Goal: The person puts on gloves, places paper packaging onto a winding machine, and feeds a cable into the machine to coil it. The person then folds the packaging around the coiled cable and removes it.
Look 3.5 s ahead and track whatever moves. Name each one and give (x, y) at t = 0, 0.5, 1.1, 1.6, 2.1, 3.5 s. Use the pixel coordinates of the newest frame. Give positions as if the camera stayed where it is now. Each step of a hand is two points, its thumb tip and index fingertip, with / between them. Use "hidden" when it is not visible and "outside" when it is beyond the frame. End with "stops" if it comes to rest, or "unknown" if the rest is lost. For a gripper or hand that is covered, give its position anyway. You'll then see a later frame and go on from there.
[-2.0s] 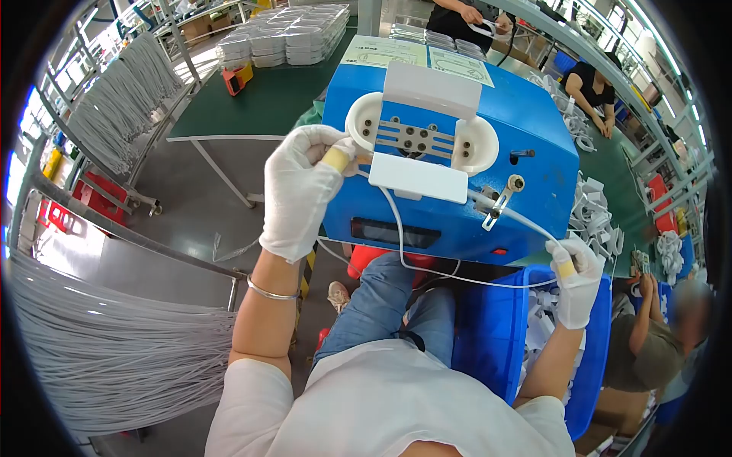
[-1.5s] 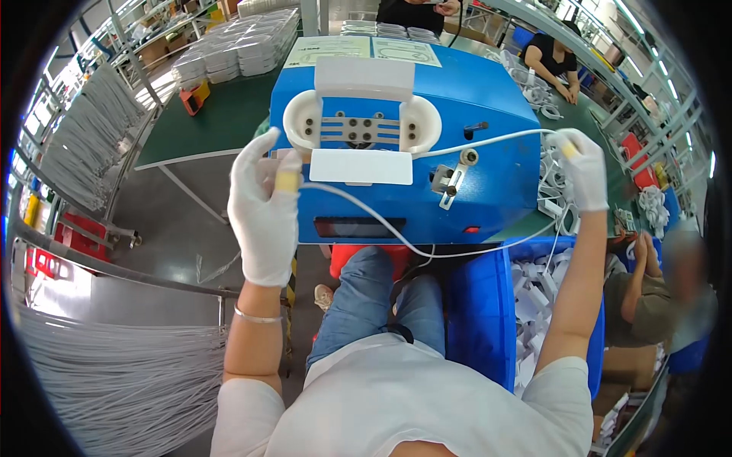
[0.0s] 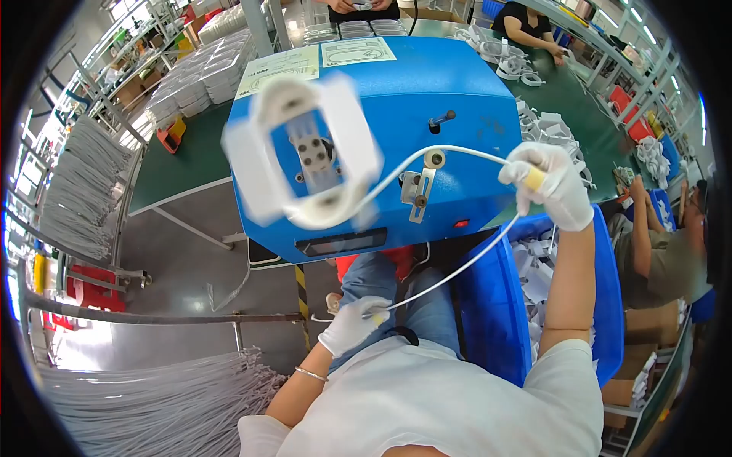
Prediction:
white cable: (457, 150) (425, 150) (351, 118) (286, 138) (293, 135) (281, 151)
left hand: (386, 315)/(386, 302) (420, 317)/(427, 304) (320, 48)/(343, 36) (211, 140)/(233, 129) (258, 133)/(258, 126) (256, 133)/(255, 121)
right hand: (515, 154)/(514, 170) (505, 161)/(506, 177) (362, 40)/(358, 30) (345, 118)/(327, 103) (298, 94)/(303, 98) (312, 112)/(293, 100)

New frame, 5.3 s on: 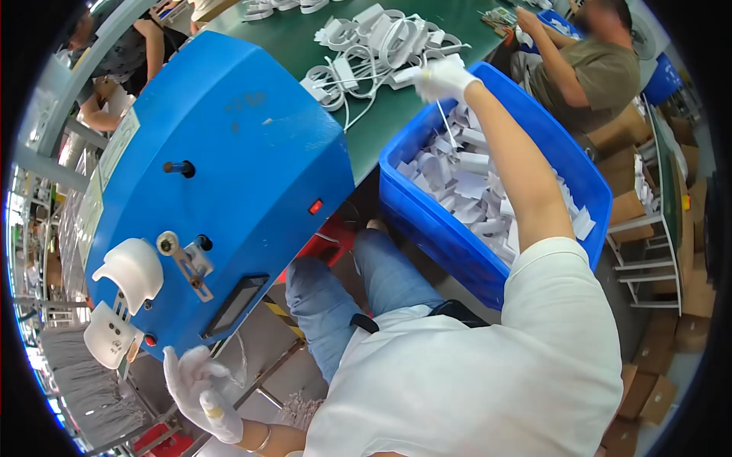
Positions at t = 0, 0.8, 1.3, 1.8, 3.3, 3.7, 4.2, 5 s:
white paper packaging sleeve: hidden (415, 269) (328, 323) (326, 321) (188, 365) (107, 313) (112, 307) (116, 314)
left hand: (205, 398)/(165, 346) (342, 337)/(310, 292) (310, 345)/(305, 334) (301, 340)/(298, 327) (162, 420)/(132, 403) (93, 372)/(78, 354) (91, 358)/(81, 340) (151, 378)/(150, 368)
right hand: (430, 92)/(429, 87) (409, 239)/(405, 238) (322, 296)/(313, 286) (331, 306)/(329, 300) (186, 369)/(189, 358) (85, 283)/(97, 270) (95, 295)/(93, 259) (80, 302)/(63, 272)

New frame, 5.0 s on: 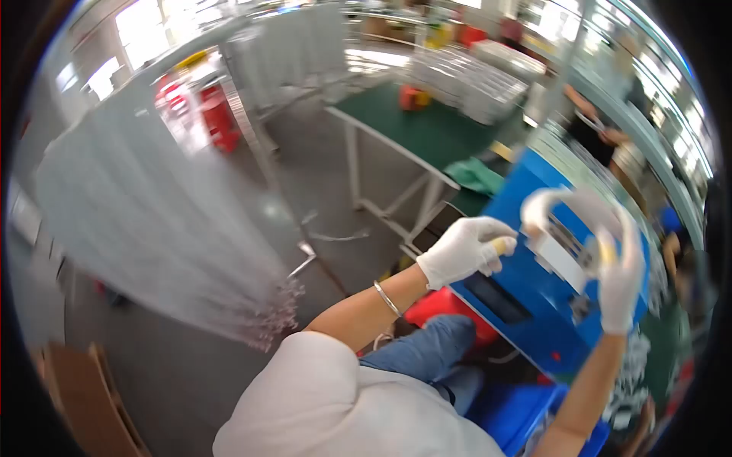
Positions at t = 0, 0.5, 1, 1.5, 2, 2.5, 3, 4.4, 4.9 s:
white cable: hidden (175, 109) (428, 224) (502, 321) (559, 309) (588, 342) (610, 350) (624, 332) (614, 318)
left hand: (502, 238)/(502, 235) (188, 120)/(179, 120) (498, 347)/(506, 333) (344, 209)/(357, 240) (504, 219)/(503, 239) (525, 205)/(520, 210) (530, 219)/(525, 210) (470, 385)/(481, 378) (470, 384)/(477, 380)
right hand: (608, 230)/(614, 207) (624, 267)/(626, 241) (504, 318)/(481, 261) (612, 378)/(605, 359) (590, 363)/(578, 368) (621, 387)/(612, 390) (653, 363)/(648, 364) (640, 352)/(631, 360) (633, 336)/(624, 343)

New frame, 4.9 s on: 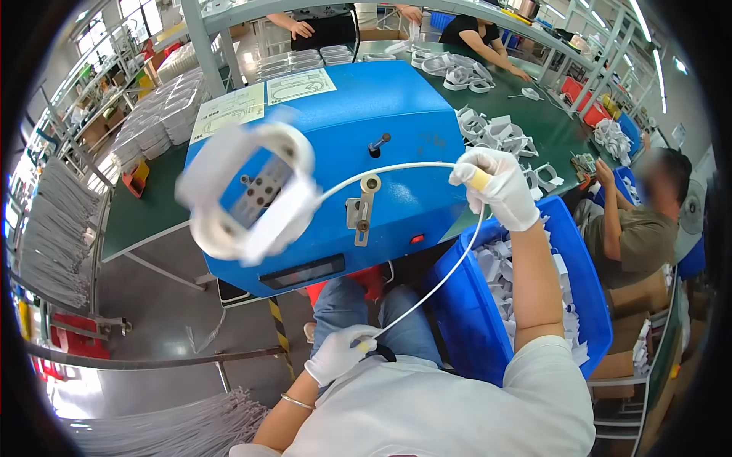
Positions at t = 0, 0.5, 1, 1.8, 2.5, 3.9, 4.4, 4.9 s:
white paper packaging sleeve: (248, 191) (248, 191) (248, 191) (252, 194) (252, 194) (250, 206) (463, 87) hidden
white cable: (423, 166) (310, 203) (285, 158) (243, 183) (241, 179) (248, 182) (472, 103) hidden
left hand: (374, 344)/(378, 332) (363, 337)/(375, 303) (241, 115)/(264, 110) (214, 179)/(214, 167) (219, 185)/(211, 161) (237, 253)/(253, 232) (315, 362)/(273, 278) (353, 317)/(332, 273)
right hand: (460, 163)/(457, 177) (398, 174)/(399, 175) (272, 82)/(260, 69) (262, 148)/(263, 133) (253, 153)/(239, 153) (265, 178)/(258, 153) (486, 95)/(478, 99) (486, 262)/(482, 256)

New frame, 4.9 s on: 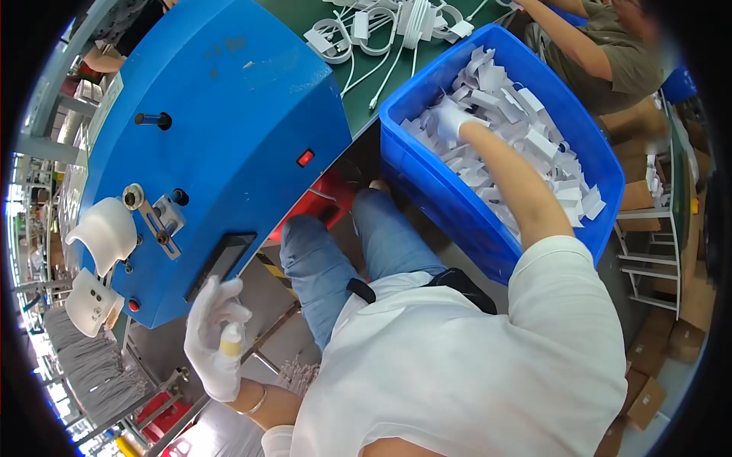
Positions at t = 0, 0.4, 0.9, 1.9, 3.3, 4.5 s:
white paper packaging sleeve: hidden (436, 136) (457, 117) (71, 297) (90, 285) (88, 284)
left hand: (240, 324)/(209, 278) (313, 290)/(302, 246) (281, 280)/(272, 249) (66, 344)/(47, 315) (133, 300)/(139, 281) outside/(162, 455)
right hand: (439, 127)/(432, 121) (448, 140)/(442, 124) (478, 101)/(476, 96) (87, 254)/(102, 240) (62, 271)/(55, 245) (141, 442)/(118, 428)

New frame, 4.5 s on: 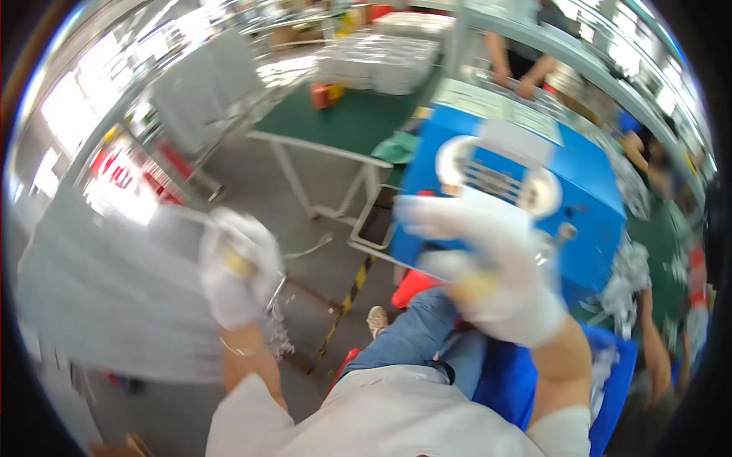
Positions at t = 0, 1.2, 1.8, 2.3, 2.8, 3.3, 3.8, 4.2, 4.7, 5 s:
white cable: (212, 223) (507, 304) (522, 271) (559, 286) (623, 277) (625, 282) (627, 264) (592, 252) (573, 234) (561, 222)
left hand: (220, 225)/(234, 219) (486, 255)/(490, 274) (423, 193)/(432, 203) (439, 165)/(438, 168) (446, 177)/(439, 174) (391, 216)/(390, 194) (464, 313)/(467, 314) (467, 346)/(472, 344) (443, 350)/(448, 346) (486, 352)/(495, 342)
right hand: (431, 260)/(422, 214) (530, 331)/(529, 319) (562, 321)/(565, 320) (593, 301)/(595, 306) (651, 252)/(647, 254) (640, 245)/(638, 245) (639, 279)/(637, 283) (621, 275)/(614, 283) (614, 267)/(604, 283) (601, 252)/(590, 266)

